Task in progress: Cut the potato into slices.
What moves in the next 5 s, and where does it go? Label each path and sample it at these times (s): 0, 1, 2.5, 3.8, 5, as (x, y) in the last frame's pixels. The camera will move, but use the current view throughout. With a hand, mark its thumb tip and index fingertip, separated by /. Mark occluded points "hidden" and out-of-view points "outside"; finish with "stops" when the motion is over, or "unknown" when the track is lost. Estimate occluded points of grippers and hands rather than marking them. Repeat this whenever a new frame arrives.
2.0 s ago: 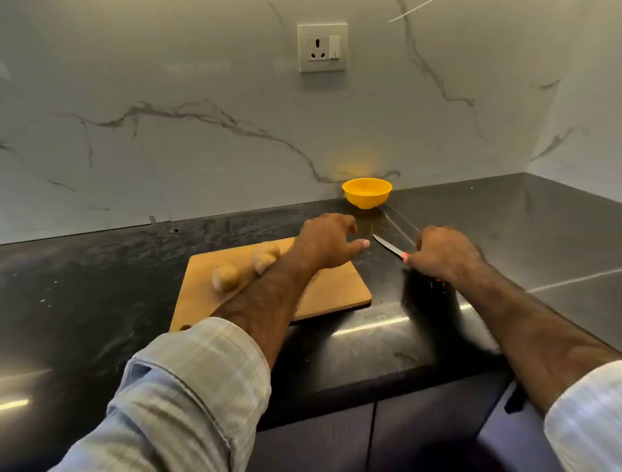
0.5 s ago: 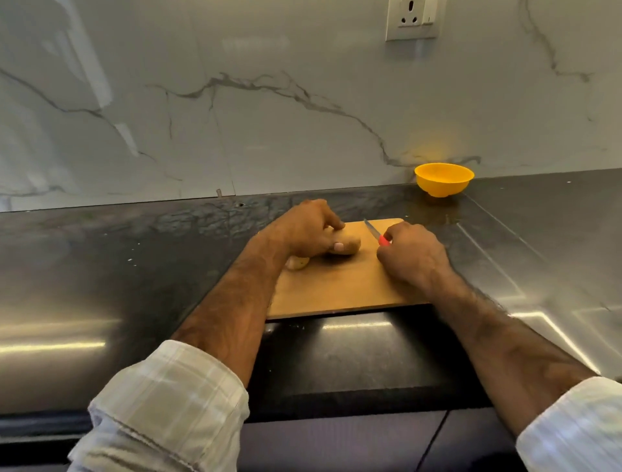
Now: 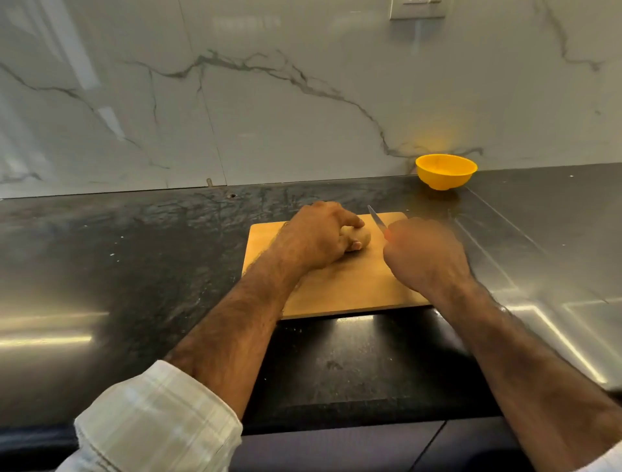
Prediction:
small knife with red handle: (385, 231) (379, 240) (371, 236) (369, 238) (367, 244)
right hand: (390, 241)/(391, 231) (380, 250)/(380, 242) (369, 246)/(376, 244) (365, 249)/(375, 246) (360, 251)/(370, 243)

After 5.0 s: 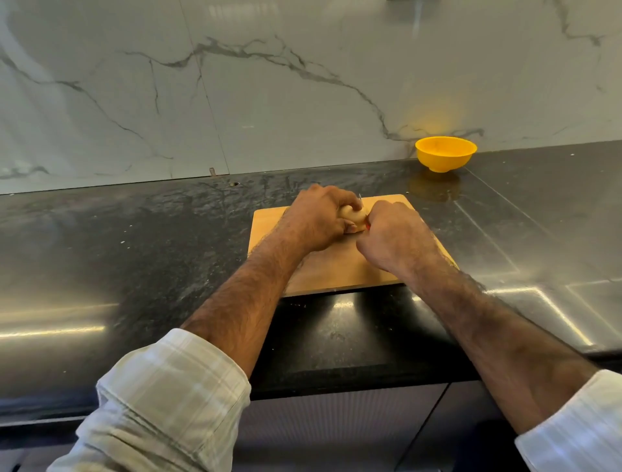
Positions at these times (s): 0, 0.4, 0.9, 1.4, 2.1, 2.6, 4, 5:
small knife with red handle: (367, 224) (375, 226) (369, 217) (367, 217) (364, 217) (360, 215) (361, 244) (355, 212)
potato: (353, 217) (351, 218) (349, 218) (351, 219) (348, 219) (343, 217) (346, 218) (339, 217)
right hand: (360, 231)/(370, 223) (374, 235)/(379, 230) (366, 226)/(371, 223) (366, 249)/(368, 242) (362, 225)/(367, 216) (353, 222)/(363, 219) (360, 248)/(364, 241) (346, 221)/(357, 214)

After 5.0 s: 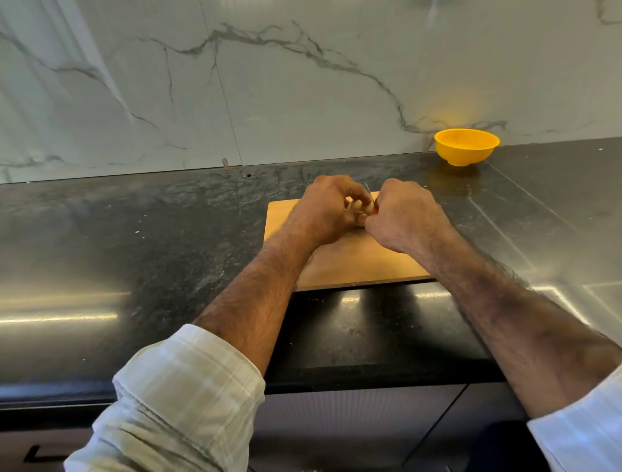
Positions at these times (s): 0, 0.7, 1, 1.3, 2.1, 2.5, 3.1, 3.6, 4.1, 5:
right hand: (365, 214)/(378, 207) (381, 217)/(382, 220) (373, 218)/(379, 217) (359, 215)/(372, 204) (370, 217)/(375, 212) (359, 216)/(372, 207) (382, 220)/(389, 226) (365, 217)/(375, 214) (372, 244)/(375, 235) (369, 219)/(376, 217)

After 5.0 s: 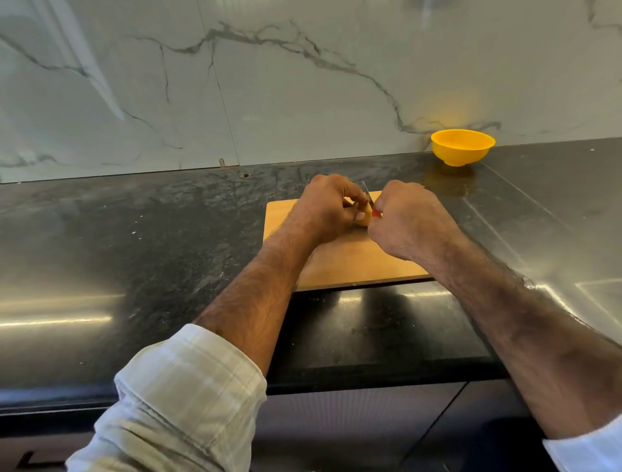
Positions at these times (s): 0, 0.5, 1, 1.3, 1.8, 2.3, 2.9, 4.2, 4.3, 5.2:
small knife with red handle: (374, 209) (375, 221) (375, 233) (379, 232) (385, 232) (375, 208) (374, 211) hidden hidden (370, 218)
potato: (360, 213) (361, 213) (363, 213) (363, 212) (363, 212) (357, 208) (356, 209) (343, 208) (344, 207) (351, 210)
left hand: (360, 216)/(366, 206) (364, 216)/(365, 205) (359, 212)/(362, 201) (360, 213)/(364, 201) (363, 216)/(364, 199) (355, 215)/(358, 197) (349, 207)/(355, 196) (345, 209)/(352, 200) stops
right hand: (369, 219)/(376, 217) (367, 238)/(375, 224) (372, 239)/(381, 229) (373, 244)/(373, 237) (385, 236)/(389, 226) (374, 210)/(380, 209) (369, 214)/(375, 214) (352, 230)/(356, 212) (354, 237)/(357, 216) (369, 226)/(377, 219)

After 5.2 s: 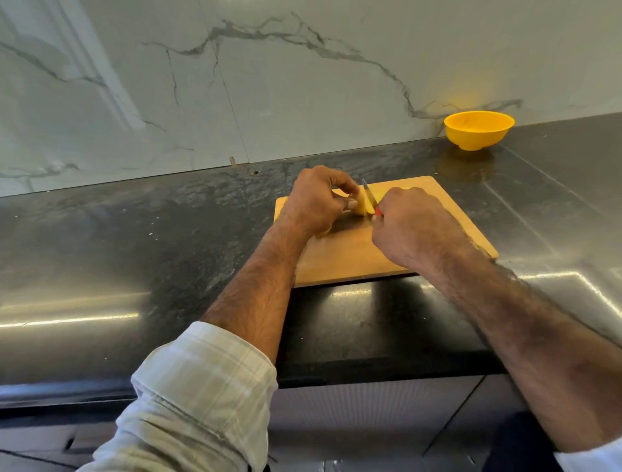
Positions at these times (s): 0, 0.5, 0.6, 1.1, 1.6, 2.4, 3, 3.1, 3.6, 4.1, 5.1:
small knife with red handle: (377, 209) (371, 205) (370, 205) (370, 203) (369, 205) (369, 207) (359, 199) (358, 198) (362, 221) (369, 213) (377, 220)
left hand: (353, 202)/(358, 193) (354, 200)/(358, 193) (354, 201)/(359, 193) (355, 201)/(359, 195) (351, 203)/(354, 198) (346, 202)/(351, 200) (341, 204)/(353, 205) (341, 203)/(352, 204) (346, 206)/(355, 207) (352, 203)/(354, 192) (356, 215)/(349, 197)
right hand: (376, 218)/(384, 210) (364, 215)/(373, 205) (363, 216)/(372, 206) (368, 215)/(374, 213) (362, 233)/(364, 213) (367, 217)/(372, 214) (358, 217)/(363, 203) (355, 214)/(361, 200) (365, 224)/(369, 213) (364, 219)/(375, 213) (378, 229)/(383, 215)

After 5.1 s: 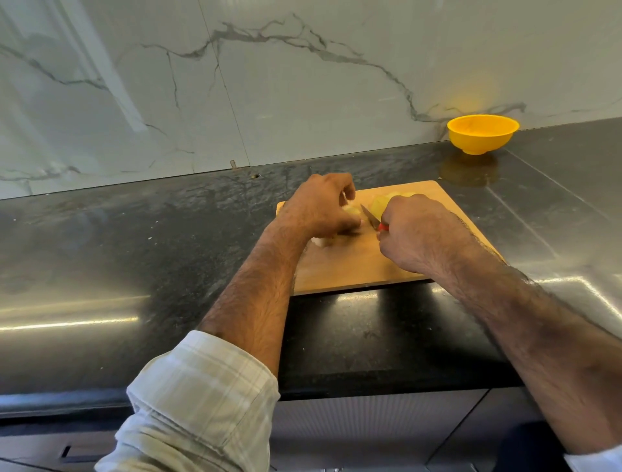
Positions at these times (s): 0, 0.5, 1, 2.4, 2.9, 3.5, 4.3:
small knife with red handle: (380, 226) (367, 219) (370, 219) (360, 228) (362, 214) stops
left hand: (359, 220)/(351, 202) (351, 215)/(348, 197) (347, 208)/(345, 199) (350, 214)/(345, 204) (347, 207)/(345, 199) stops
right hand: (381, 235)/(386, 221) (363, 224)/(374, 216) (365, 221)/(375, 216) (358, 231)/(364, 221) (359, 219)/(367, 216) stops

